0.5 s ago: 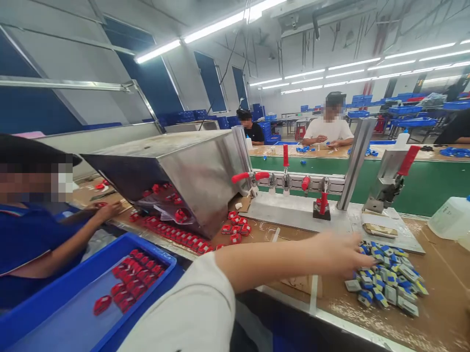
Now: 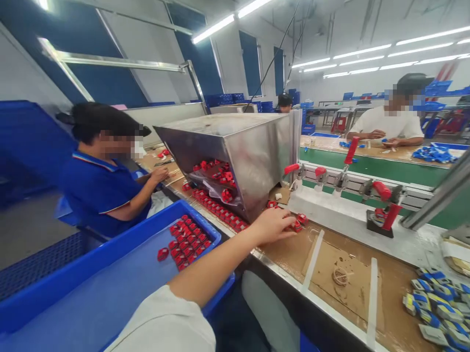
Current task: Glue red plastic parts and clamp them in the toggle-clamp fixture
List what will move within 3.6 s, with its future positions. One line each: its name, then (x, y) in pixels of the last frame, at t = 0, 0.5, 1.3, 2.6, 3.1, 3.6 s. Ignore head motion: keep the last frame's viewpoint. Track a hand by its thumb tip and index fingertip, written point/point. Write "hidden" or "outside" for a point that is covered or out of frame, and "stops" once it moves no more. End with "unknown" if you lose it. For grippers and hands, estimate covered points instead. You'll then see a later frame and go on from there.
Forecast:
handful of red plastic parts: hidden (358, 252) (289, 215) (308, 231) stops
small cluster of red plastic parts: (295, 225) (256, 241) (277, 244) (281, 234) stops
row of red plastic parts: (231, 219) (231, 219) (231, 219) (231, 219) (224, 216) (253, 239)
left hand: (291, 236)/(292, 224) (251, 247)/(258, 233) (273, 252)/(273, 239) (271, 253)/(277, 241) (231, 219)/(222, 208) (258, 244)/(248, 226)

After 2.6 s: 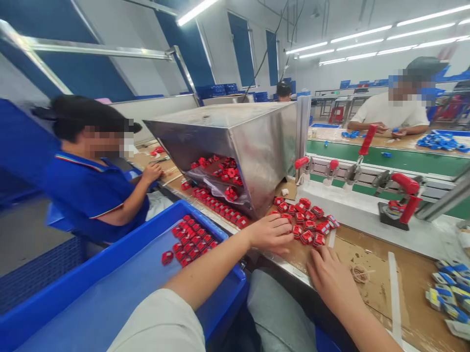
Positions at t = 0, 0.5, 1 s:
row of red plastic parts: (234, 216) (228, 214) (261, 236)
left hand: (283, 251)/(288, 239) (236, 217)/(226, 206) (268, 241)/(256, 224)
right hand: (309, 262)/(308, 256) (299, 285)/(295, 279) (285, 269)/(279, 254)

